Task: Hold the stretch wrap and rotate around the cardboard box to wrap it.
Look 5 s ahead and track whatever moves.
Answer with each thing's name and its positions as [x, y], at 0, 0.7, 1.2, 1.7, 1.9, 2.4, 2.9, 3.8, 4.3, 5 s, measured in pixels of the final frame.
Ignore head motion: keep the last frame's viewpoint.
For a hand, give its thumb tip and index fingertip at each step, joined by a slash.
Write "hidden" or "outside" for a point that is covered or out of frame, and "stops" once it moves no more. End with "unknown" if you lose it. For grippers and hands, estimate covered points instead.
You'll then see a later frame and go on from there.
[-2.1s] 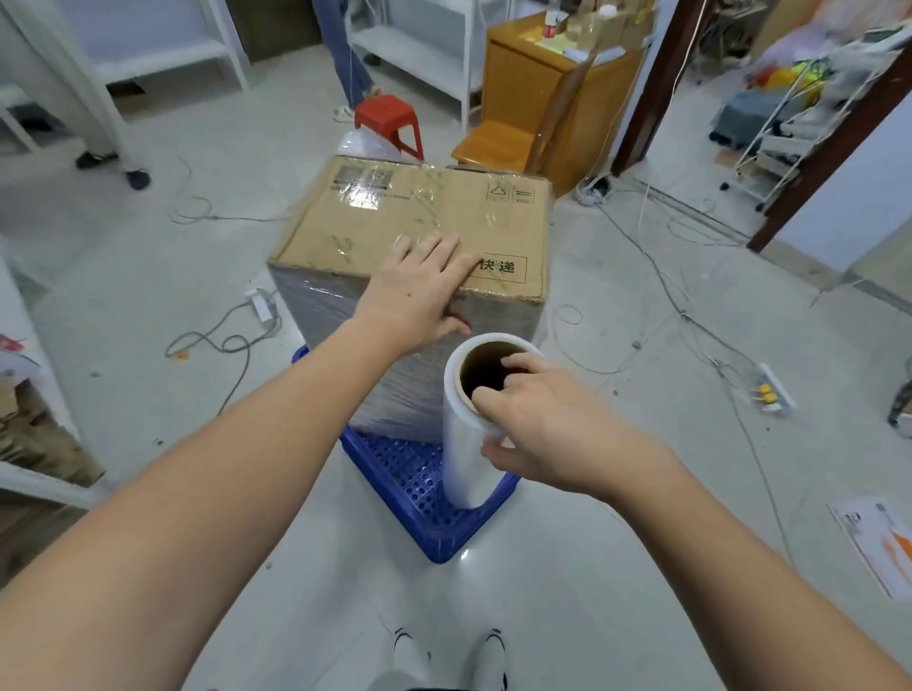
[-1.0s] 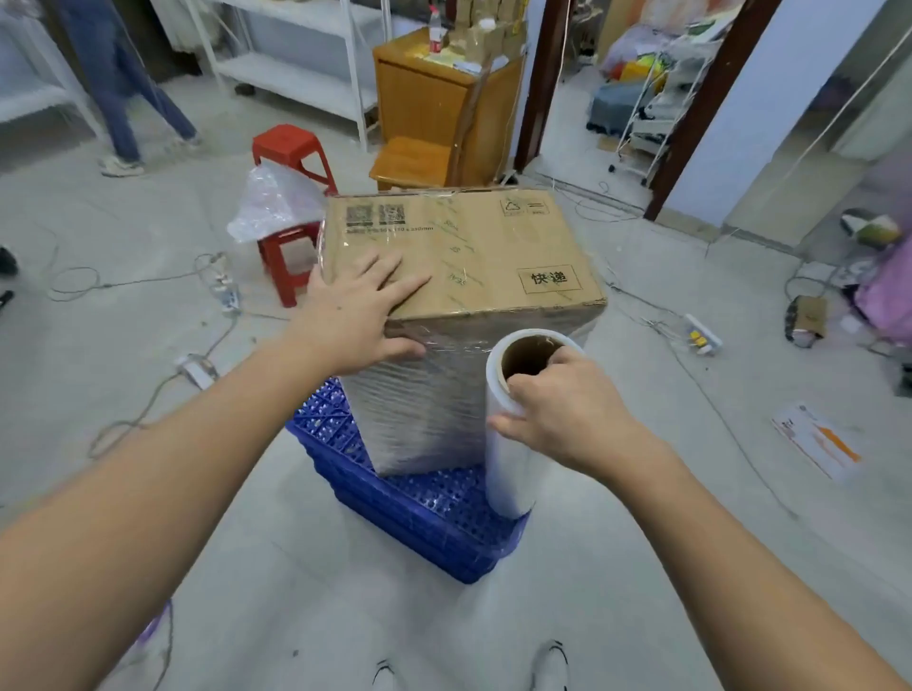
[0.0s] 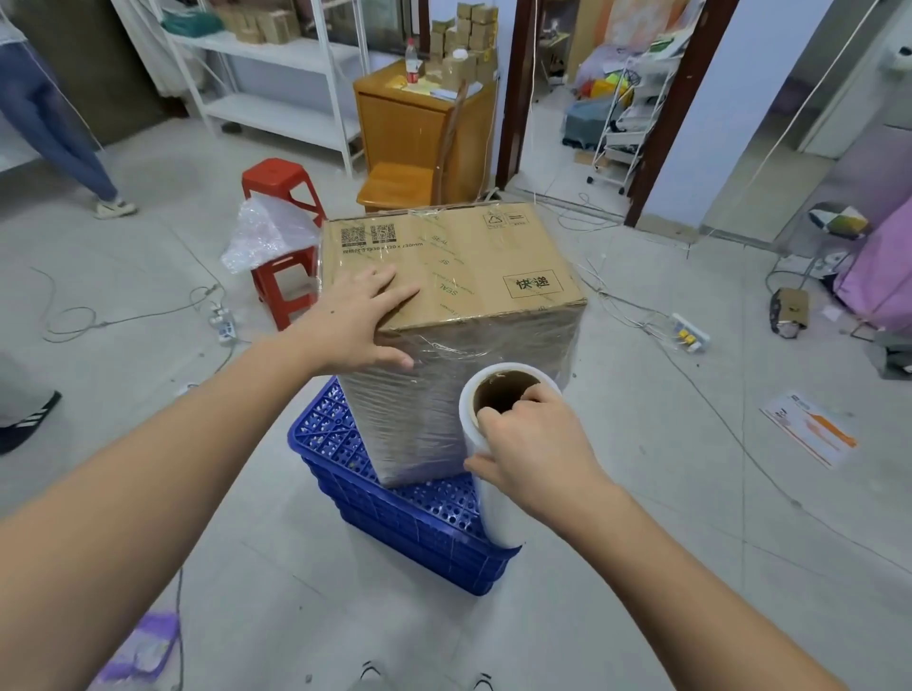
roll of clear stretch wrap: [499, 459] [451, 422] [391, 434] [391, 434] [382, 422] [339, 408] [326, 418] [275, 377] [262, 372] [258, 355]
left hand: [415, 361]/[415, 277] [383, 342]/[412, 282] [382, 346]/[412, 285] [354, 370]/[411, 291] [339, 364]/[412, 288] [345, 366]/[415, 295] [311, 374]/[407, 298] [318, 334]/[393, 287] [318, 336]/[394, 288] [314, 287]/[375, 275]
right hand: [463, 440]/[497, 435] [449, 409]/[481, 428] [394, 442]/[417, 430] [376, 404]/[415, 416] [382, 429]/[404, 427] [342, 427]/[355, 422] [323, 378]/[354, 406] [274, 407]/[262, 396] [262, 378]/[259, 384] [278, 342]/[249, 365]

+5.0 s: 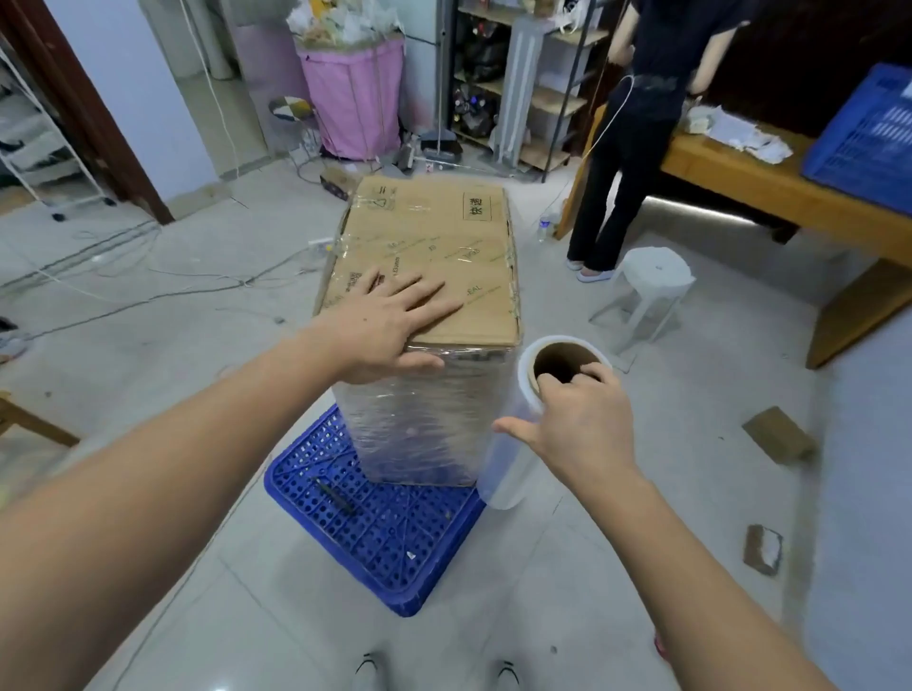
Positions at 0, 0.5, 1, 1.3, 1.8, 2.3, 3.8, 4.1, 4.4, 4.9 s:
roll of clear stretch wrap: [524, 425] [453, 469] [435, 483] [442, 485] [394, 448] [376, 465] [303, 445] [294, 456] [225, 455] [226, 450]
left hand: [445, 359]/[461, 292] [447, 351]/[463, 290] [444, 361]/[458, 295] [374, 381]/[417, 301] [349, 376]/[413, 296] [341, 382]/[408, 302] [334, 380]/[399, 297] stops
right hand: [496, 416]/[558, 415] [469, 502]/[494, 480] [410, 502]/[454, 488] [434, 489]/[450, 493] [387, 485]/[403, 468] [353, 488]/[385, 484] [268, 462]/[297, 473] [275, 486]/[280, 490] [227, 497]/[225, 499] [224, 471]/[237, 469]

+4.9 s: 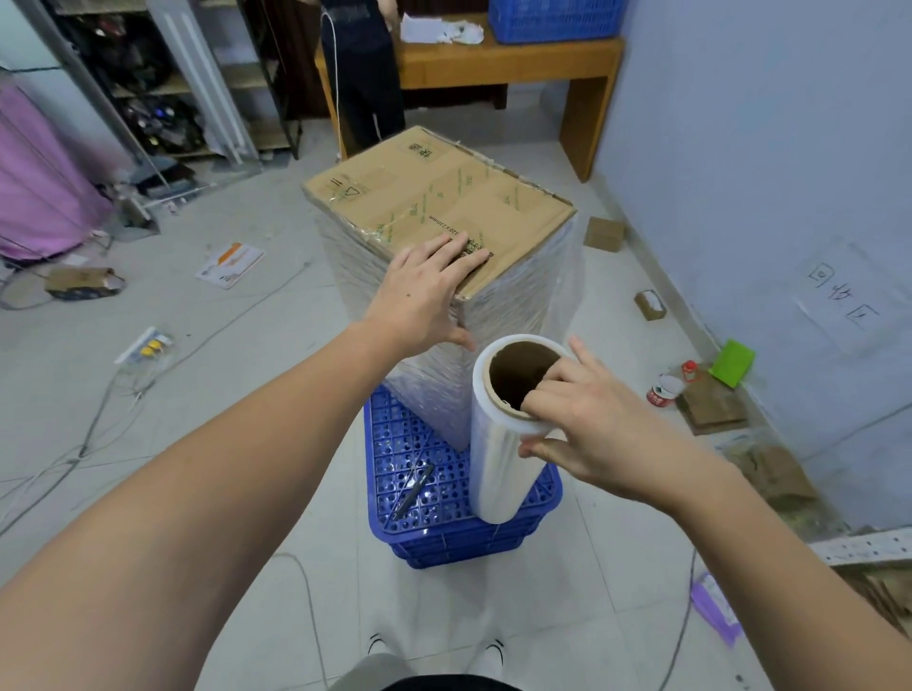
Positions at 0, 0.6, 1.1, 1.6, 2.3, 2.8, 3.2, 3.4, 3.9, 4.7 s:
roll of clear stretch wrap: [507, 432] [479, 408] [429, 387] [439, 407] [427, 406] [310, 355] [312, 368] [317, 371] [325, 348] [310, 300]
left hand: [481, 347]/[481, 244] [453, 326]/[493, 241] [500, 303]/[526, 220] [506, 327]/[526, 238] [436, 283]/[479, 225] [423, 278]/[467, 223] [415, 301]/[463, 242] [377, 295]/[431, 247] [318, 273]/[370, 221] [350, 261]/[390, 215]
right hand: [522, 445]/[541, 427] [469, 395]/[501, 397] [431, 377]/[472, 382] [434, 428]/[459, 419] [427, 384]/[470, 418] [316, 356]/[338, 370] [313, 363]/[335, 373] [329, 353]/[342, 360] [336, 333]/[351, 348] [312, 318]/[313, 306]

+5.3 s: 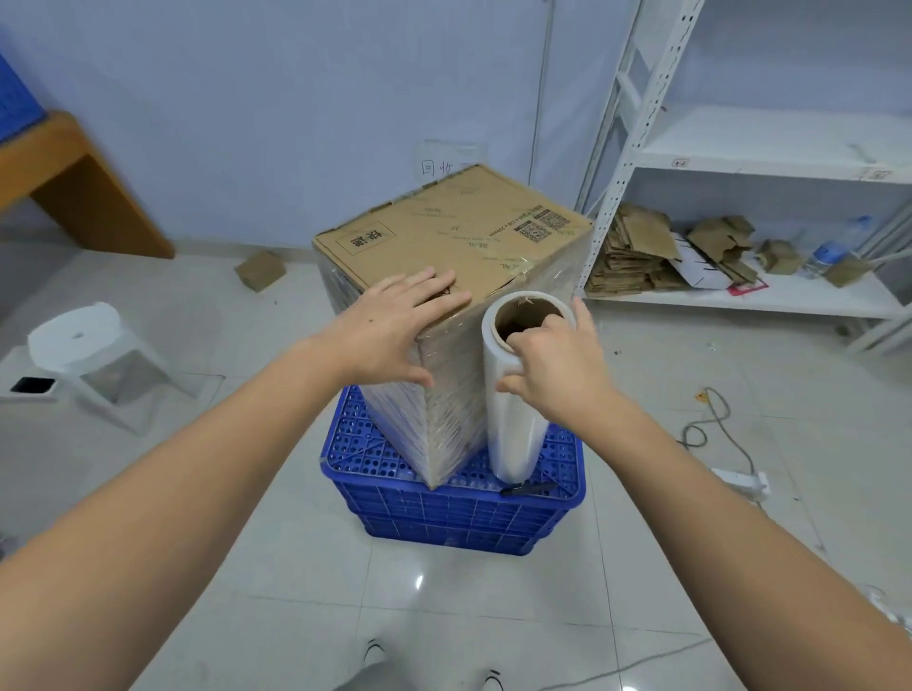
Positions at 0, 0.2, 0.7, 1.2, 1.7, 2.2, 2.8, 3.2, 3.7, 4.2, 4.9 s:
roll of clear stretch wrap: [517, 389] [518, 383] [436, 417] [421, 421] [425, 419] [379, 414] [342, 414] [344, 407] [327, 383] [264, 352] [265, 350]
left hand: [441, 382]/[469, 284] [419, 359]/[451, 273] [395, 347]/[436, 271] [391, 365]/[428, 290] [364, 349]/[427, 285] [377, 346]/[437, 285] [376, 344]/[430, 290] [356, 341]/[421, 293] [335, 288]/[386, 256] stops
right hand: [493, 378]/[517, 366] [497, 369]/[532, 357] [415, 410]/[433, 394] [361, 401]/[399, 396] [360, 368]/[389, 378] [318, 409]/[338, 401] [282, 415]/[292, 395] [257, 382]/[289, 387] [285, 356]/[276, 350] [200, 337]/[195, 321] [216, 288]/[210, 301]

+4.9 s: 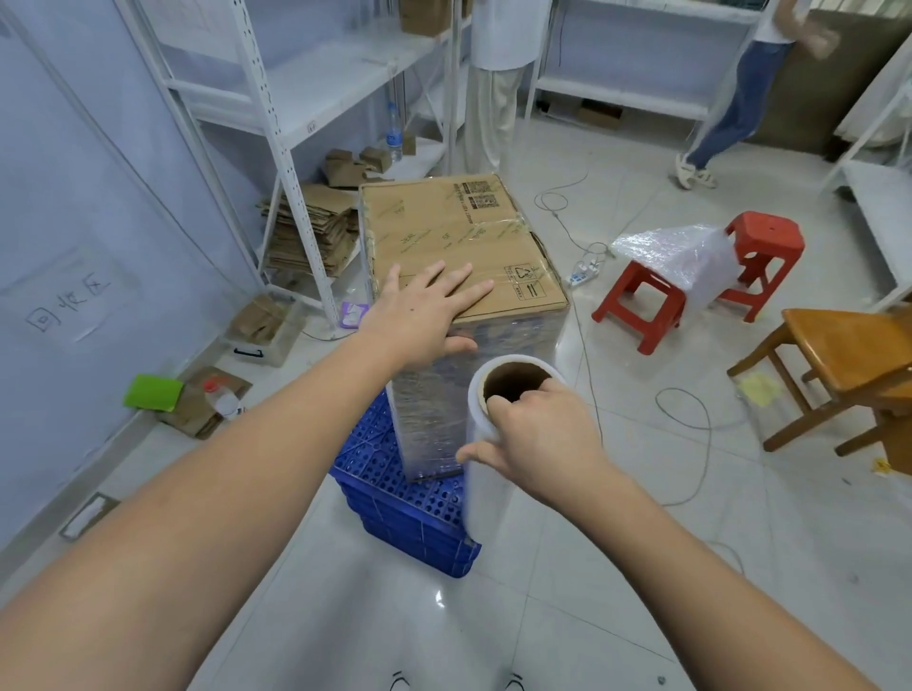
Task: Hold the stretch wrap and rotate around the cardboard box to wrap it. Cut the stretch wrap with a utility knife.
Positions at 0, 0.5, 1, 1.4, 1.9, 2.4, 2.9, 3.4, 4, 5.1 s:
roll of clear stretch wrap: [494, 449] [479, 434] [477, 450] [491, 455] [500, 453] [522, 466] [498, 441] stops
left hand: [479, 340]/[489, 273] [489, 310]/[490, 246] [509, 328]/[502, 272] [505, 367]/[510, 333] [527, 336]/[523, 288] [532, 308]/[518, 283] [527, 303]/[510, 276] [529, 292]/[485, 274] [542, 292]/[487, 285] [610, 240]/[556, 218]
right hand: [455, 448]/[510, 430] [479, 438]/[518, 424] [475, 464]/[501, 447] [485, 453]/[517, 438] [501, 457]/[509, 427] [546, 447]/[525, 406] [599, 398]/[581, 361] [580, 393]/[560, 369] [574, 390]/[553, 365] [561, 375]/[549, 360]

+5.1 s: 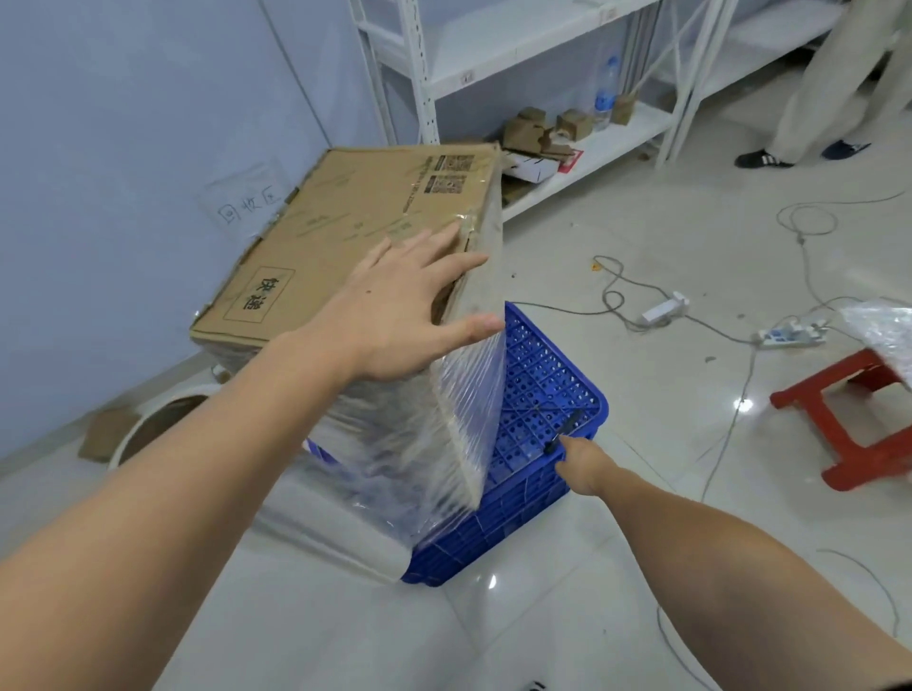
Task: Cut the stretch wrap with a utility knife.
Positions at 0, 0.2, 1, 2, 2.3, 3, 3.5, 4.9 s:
roll of clear stretch wrap: [278, 499] [278, 499] [278, 499] [295, 520] [301, 508] [297, 506] [287, 490] [281, 477]
black utility knife: [563, 432] [564, 429] [550, 424] [455, 478] [284, 519] [314, 340] [322, 347] [321, 351]
left hand: [503, 313]/[487, 248] [504, 311]/[491, 247] [500, 303]/[493, 246] [234, 404]/[228, 368] [232, 466]/[201, 472] [246, 491]/[177, 495] [234, 472]/[180, 474] [220, 470]/[206, 323]
right hand: [559, 459]/[565, 432] [557, 446]/[559, 429] [555, 449]/[548, 441] [486, 486]/[454, 493] [349, 514]/[415, 579] [339, 355]/[381, 307] [347, 363]/[379, 310] [349, 366]/[380, 314]

